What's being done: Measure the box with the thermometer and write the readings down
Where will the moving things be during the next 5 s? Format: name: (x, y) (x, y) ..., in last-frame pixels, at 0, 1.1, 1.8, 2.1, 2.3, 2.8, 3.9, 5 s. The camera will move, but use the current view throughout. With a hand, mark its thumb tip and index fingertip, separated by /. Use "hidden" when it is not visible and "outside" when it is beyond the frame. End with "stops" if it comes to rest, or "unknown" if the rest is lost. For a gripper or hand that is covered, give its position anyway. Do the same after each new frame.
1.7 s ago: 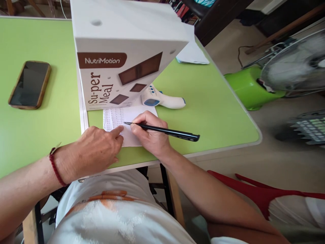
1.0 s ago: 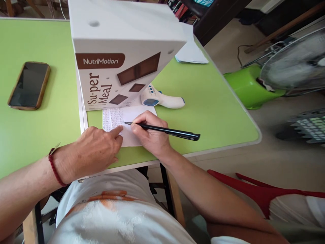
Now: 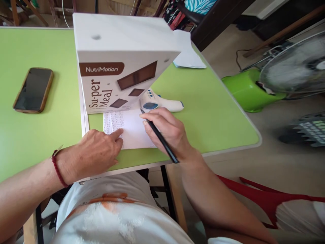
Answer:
white Super Meal box: (121, 71) (123, 78) (123, 91) (121, 91) (121, 92) (122, 89) (116, 67) (116, 67)
white and blue infrared thermometer: (159, 103) (176, 88) (150, 113) (147, 110) (147, 111) (150, 111) (157, 99) (164, 102)
black pen: (159, 136) (146, 134) (146, 134) (146, 134) (146, 134) (146, 134) (146, 134) (171, 132)
left hand: (116, 160)/(113, 146) (108, 103)/(94, 78) (107, 98)/(95, 89) (107, 99)/(97, 89) (106, 99)/(97, 89) (107, 98)/(96, 87) (96, 87)/(66, 63) (115, 147)/(117, 151)
right hand: (147, 122)/(139, 119) (164, 105)/(174, 87) (137, 132)/(133, 124) (133, 127)/(130, 125) (133, 127)/(130, 124) (135, 129)/(130, 120) (159, 108)/(158, 104) (139, 129)/(139, 127)

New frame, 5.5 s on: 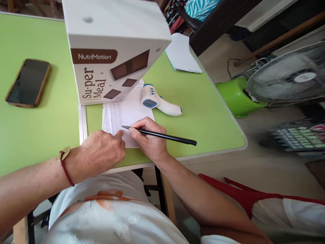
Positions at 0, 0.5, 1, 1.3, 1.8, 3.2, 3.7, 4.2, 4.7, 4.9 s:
white Super Meal box: (113, 61) (113, 61) (113, 61) (113, 61) (113, 61) (113, 61) (113, 61) (113, 61) (110, 66) (108, 67)
white and blue infrared thermometer: (159, 102) (159, 102) (159, 102) (159, 102) (159, 102) (159, 102) (159, 102) (159, 102) (151, 99) (163, 90)
black pen: (159, 135) (158, 134) (160, 133) (158, 133) (159, 133) (160, 133) (163, 136) (142, 134) (138, 135) (138, 135)
left hand: (108, 144)/(113, 148) (108, 144)/(112, 148) (108, 144)/(112, 148) (109, 144)/(112, 148) (109, 143)/(112, 147) (108, 144)/(112, 147) (108, 144)/(112, 147) (117, 131)/(118, 134) (95, 90)/(76, 51) (95, 89)/(74, 58)
right hand: (130, 128)/(132, 132) (130, 128)/(132, 133) (132, 127)/(133, 132) (131, 128)/(132, 132) (132, 127)/(134, 132) (133, 127)/(135, 131) (135, 127)/(136, 131) (145, 121)/(130, 118) (151, 111)/(151, 99) (155, 107)/(161, 93)

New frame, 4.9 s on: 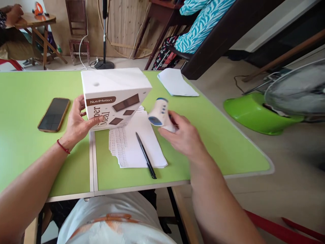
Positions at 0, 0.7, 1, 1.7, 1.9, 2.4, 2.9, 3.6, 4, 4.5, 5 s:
white Super Meal box: (114, 100) (123, 122) (123, 122) (123, 122) (123, 122) (123, 121) (123, 121) (123, 121) (123, 121) stops
white and blue infrared thermometer: (161, 115) (144, 140) stops
left hand: (105, 117)/(90, 97) (111, 132)/(106, 113) (112, 136)/(111, 112) (114, 138)/(113, 120) (114, 136)/(113, 120) (114, 135)/(114, 115) (114, 136)/(114, 119) (113, 138)/(112, 113) (110, 141)/(110, 114) (110, 140)/(109, 114) (110, 140)/(110, 122)
right hand: (158, 129)/(162, 116) (137, 154)/(132, 141) (135, 152)/(131, 150) (134, 150)/(130, 151) (134, 150)/(130, 149) (134, 149)/(131, 150) (134, 150)/(130, 152) (135, 151)/(131, 154) (134, 151)/(131, 155) stops

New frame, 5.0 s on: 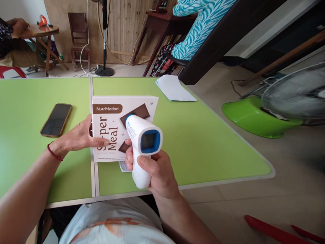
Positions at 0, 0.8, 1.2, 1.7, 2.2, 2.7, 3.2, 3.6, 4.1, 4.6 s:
white Super Meal box: (122, 129) (122, 130) (123, 129) (123, 129) (104, 88) (116, 101) (111, 99) stops
white and blue infrared thermometer: (143, 145) (142, 146) (142, 146) (142, 146) (184, 108) (151, 121) (148, 121) (151, 124) stops
black pen: hidden hidden hidden hidden (147, 158) (147, 158) (147, 158) (147, 158) (146, 158) (168, 155)
left hand: (112, 145)/(112, 127) (112, 146)/(114, 119) (111, 147)/(113, 118) (113, 148)/(115, 124) (103, 120)/(97, 104) (104, 121)/(99, 112) (98, 122)/(92, 109) (103, 142)/(95, 142) (118, 170)/(124, 144) (123, 160)/(125, 145)
right hand: (135, 156)/(132, 162) (132, 159)/(129, 159) (132, 160)/(129, 159) (129, 160)/(126, 154) (166, 130)/(168, 115) (151, 125)/(152, 119) (150, 127)/(150, 118) (156, 128)/(156, 128) (138, 149)/(143, 146) (159, 149)/(155, 134)

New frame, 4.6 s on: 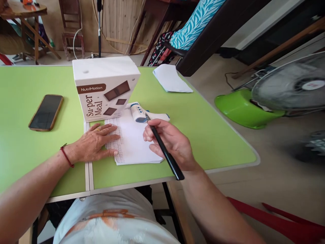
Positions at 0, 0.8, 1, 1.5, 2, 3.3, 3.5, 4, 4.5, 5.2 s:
black pen: (164, 147) (159, 154) (157, 154) (155, 154) (154, 154) (156, 153) (157, 154) (157, 154) (158, 154) (143, 137)
left hand: (118, 154)/(120, 138) (117, 154)/(118, 148) (116, 154)/(118, 149) (113, 153)/(114, 152) (109, 152)/(112, 155) (111, 152)/(114, 153) (111, 152)/(115, 153) (112, 152)/(116, 152) (111, 152)/(115, 152) (118, 147)/(112, 148)
right hand: (154, 142)/(151, 126) (132, 148)/(134, 149) (131, 147)/(135, 152) (131, 147)/(134, 152) (131, 148)/(133, 153) (133, 147)/(135, 152) (133, 148)/(136, 153) (133, 148)/(136, 152) (134, 148)/(137, 152) (138, 126)/(129, 125)

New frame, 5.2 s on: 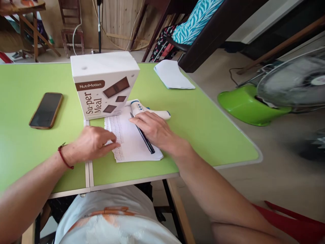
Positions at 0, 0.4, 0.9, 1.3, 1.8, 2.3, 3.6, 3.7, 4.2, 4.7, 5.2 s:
white Super Meal box: (104, 86) (104, 86) (99, 93) (103, 100) (108, 108) (109, 109) (106, 86) (108, 88) stops
white and blue infrared thermometer: (147, 111) (147, 111) (140, 116) (131, 124) (126, 124) (125, 124) (151, 116) (150, 117) (153, 119) stops
black pen: (143, 134) (137, 137) (137, 137) (137, 137) (137, 137) (137, 137) (137, 137) (137, 137) (137, 136) (163, 138) (164, 143)
left hand: (117, 144)/(111, 145) (93, 110)/(71, 79) (88, 110)/(78, 93) unknown
right hand: (138, 124)/(128, 123) (151, 119)/(147, 104) unknown

